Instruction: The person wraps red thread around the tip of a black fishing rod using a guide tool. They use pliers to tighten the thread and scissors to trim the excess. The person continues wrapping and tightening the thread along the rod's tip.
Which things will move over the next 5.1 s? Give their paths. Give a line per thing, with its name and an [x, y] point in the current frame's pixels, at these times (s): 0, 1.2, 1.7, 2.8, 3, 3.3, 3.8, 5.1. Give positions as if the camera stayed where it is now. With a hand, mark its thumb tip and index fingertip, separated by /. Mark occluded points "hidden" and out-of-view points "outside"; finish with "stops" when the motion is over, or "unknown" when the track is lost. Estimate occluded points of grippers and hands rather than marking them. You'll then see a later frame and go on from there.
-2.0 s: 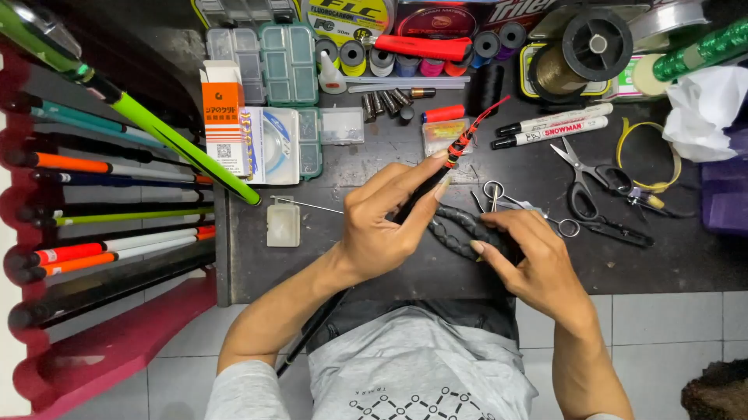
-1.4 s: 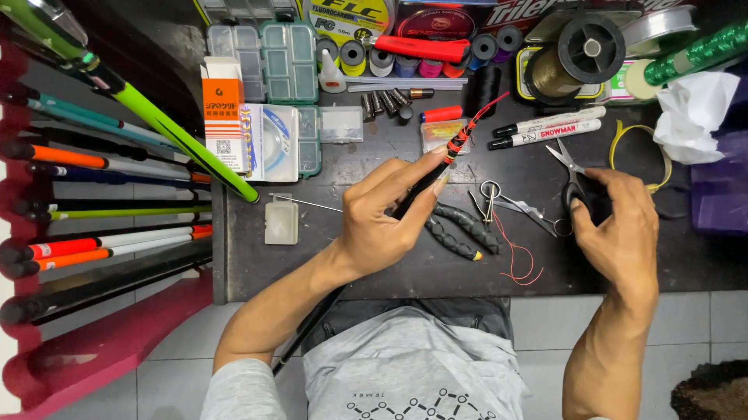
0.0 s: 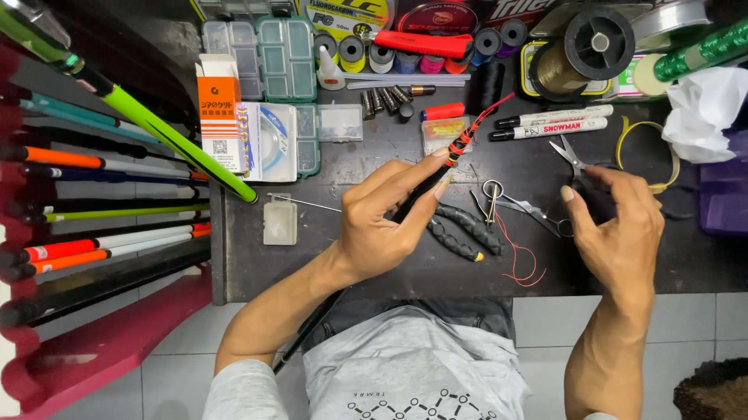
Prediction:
metal nail clipper: [486, 205] [461, 182] [485, 161] [493, 159] [496, 161] [497, 160] [495, 159] [545, 118]
left hand: [442, 185]/[439, 155] [435, 184]/[442, 156] [430, 183]/[438, 156] [429, 177]/[439, 157] [431, 177]/[440, 158] [427, 178]/[441, 159] [421, 182]/[442, 163] [434, 181]/[444, 159]
right hand: [569, 191]/[587, 172] [463, 189]/[470, 189] [484, 197]/[540, 167] [497, 195]/[548, 173] [500, 189]/[550, 176] [495, 192]/[549, 172] [499, 192]/[549, 167] [575, 120]/[582, 119]

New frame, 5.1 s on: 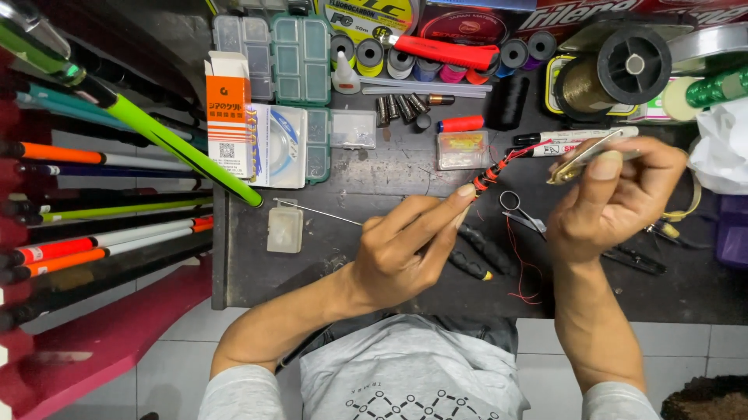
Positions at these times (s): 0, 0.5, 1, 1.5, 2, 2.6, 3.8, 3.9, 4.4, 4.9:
black fishing rod with red tip: [421, 245] [414, 245] [416, 247] [419, 247] [417, 248] [416, 248] [415, 247] [415, 247] [442, 255] [481, 272]
metal nail clipper: [582, 157] [557, 190] [565, 201] [565, 201] [565, 201] [565, 201] [565, 201] [565, 201] [565, 201] hidden
short red thread: [522, 266] [522, 266] [522, 266] [522, 266] [512, 253] [488, 237] [500, 241] [502, 238] [547, 140] [588, 154]
small silver scissors: [526, 216] [526, 216] [526, 236] [546, 214] [572, 229] stops
left hand: [452, 208]/[467, 191] [449, 209]/[460, 191] [455, 217]/[461, 197] [457, 218]/[460, 198] [455, 217]/[461, 198] [451, 217]/[460, 199] [451, 217]/[459, 196] [453, 218]/[460, 196] [491, 225]/[503, 198] [559, 229]/[592, 194]
right hand: [611, 157]/[616, 153] [547, 182]/[557, 192] [525, 231]/[540, 227] [529, 222]/[541, 217] [515, 219]/[534, 217] [501, 228]/[504, 228] [505, 185]/[517, 168] [512, 176]/[524, 160] [595, 52]/[640, 32] [507, 152]/[550, 140]

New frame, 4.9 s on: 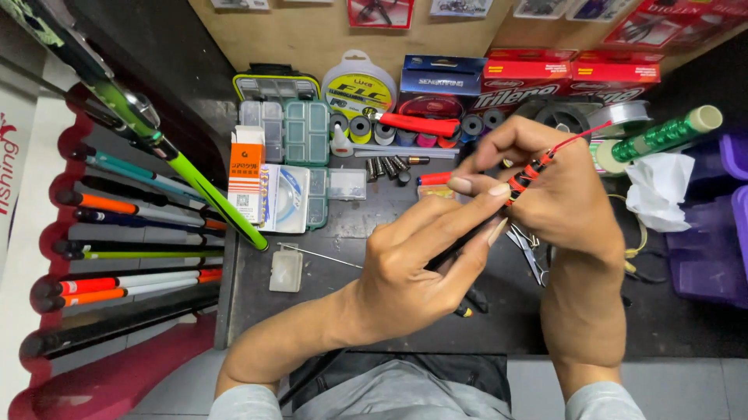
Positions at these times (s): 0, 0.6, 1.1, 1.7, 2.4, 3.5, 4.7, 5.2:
black fishing rod with red tip: [438, 259] [431, 222] [425, 214] [421, 213] [422, 215] [430, 222] [422, 239] [407, 226]
left hand: [491, 227]/[498, 194] [465, 191]/[479, 158] [456, 178]/[468, 148] [452, 182]/[464, 153] [453, 182]/[466, 154] [452, 188]/[475, 163] [460, 206]/[472, 176] [449, 192]/[456, 158]
right hand: [456, 182]/[485, 172] [486, 210]/[529, 202] [502, 166]/[534, 168] [479, 196]/[480, 185] [481, 178]/[493, 182] [500, 150]/[513, 160] [525, 167]/[536, 175] [512, 158]/[518, 162]

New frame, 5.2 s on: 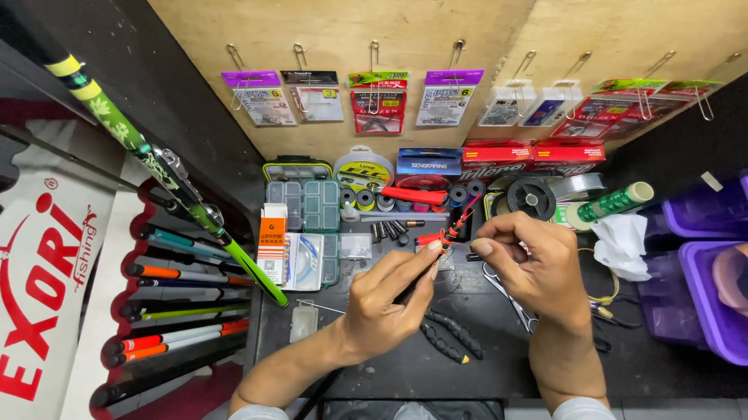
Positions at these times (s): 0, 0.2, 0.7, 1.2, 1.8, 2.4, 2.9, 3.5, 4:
black fishing rod with red tip: [403, 294] [404, 295] [398, 294] [402, 311] [396, 295] [396, 298] [400, 294] [404, 290] [406, 292]
left hand: [433, 267]/[434, 246] [434, 269]/[435, 248] [427, 271]/[436, 248] [427, 274]/[433, 258] [428, 269]/[431, 251] [431, 274]/[432, 252] [427, 285]/[430, 249] [438, 290]/[416, 281] [446, 302]/[427, 274]
right hand: [477, 241]/[484, 242] [477, 256]/[477, 242] [490, 276]/[445, 237] [466, 305]/[464, 306] [475, 270]/[499, 296] [473, 279]/[494, 303] [478, 272]/[499, 298] stops

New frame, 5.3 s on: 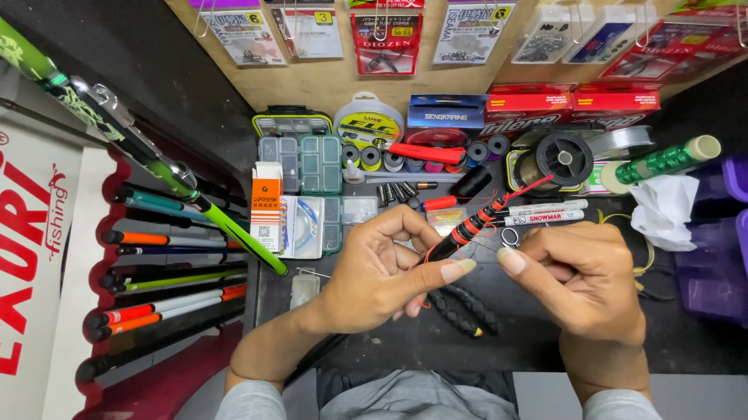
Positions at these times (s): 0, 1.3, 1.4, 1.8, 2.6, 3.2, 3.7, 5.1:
black fishing rod with red tip: [417, 267] [425, 276] [425, 275] [420, 277] [421, 275] [429, 294] [412, 268] [415, 270]
short red thread: [430, 254] [455, 247] [455, 247] [447, 254] [450, 251] [453, 278] [433, 250] [432, 245]
left hand: [461, 270]/[432, 252] [461, 269]/[452, 260] [462, 268]/[460, 256] [466, 268]/[460, 221] [460, 269]/[463, 228] [473, 271]/[475, 246] [455, 252]/[454, 222] [447, 261]/[430, 246]
right hand: [503, 252]/[528, 283] [506, 254]/[534, 284] [507, 253]/[532, 282] [507, 252]/[534, 282] [508, 247]/[533, 279] [535, 241]/[519, 252] [490, 265]/[482, 261] [503, 241]/[500, 247]

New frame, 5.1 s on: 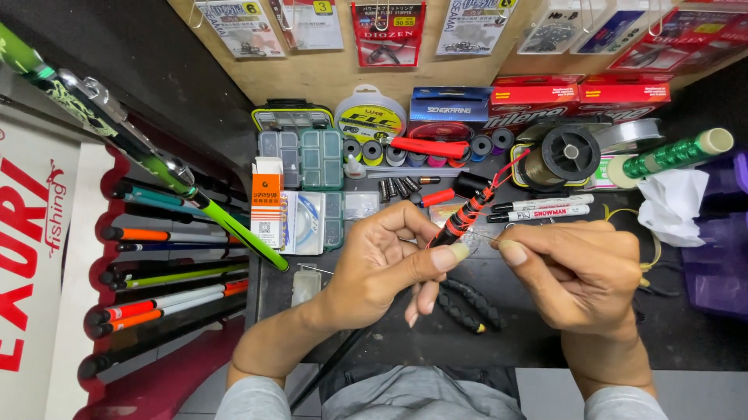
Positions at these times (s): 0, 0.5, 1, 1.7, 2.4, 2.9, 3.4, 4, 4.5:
short red thread: [435, 243] [446, 242] [451, 242] [431, 242] [441, 248] [444, 246] [441, 245] [417, 275] [445, 243]
left hand: [450, 259]/[432, 244] [461, 265]/[438, 245] [453, 248]/[476, 257] [454, 268]/[443, 235] [467, 274]/[440, 244] [463, 268]/[436, 250] [453, 265]/[450, 248] [442, 234]/[471, 251] [461, 256]/[431, 247]
right hand: [508, 239]/[504, 245] [510, 241]/[505, 243] [507, 240]/[503, 239] [510, 233]/[504, 243] [506, 245]/[502, 239] [506, 247]/[505, 239] [511, 243]/[508, 233] [516, 233]/[524, 227] [513, 235]/[516, 231]

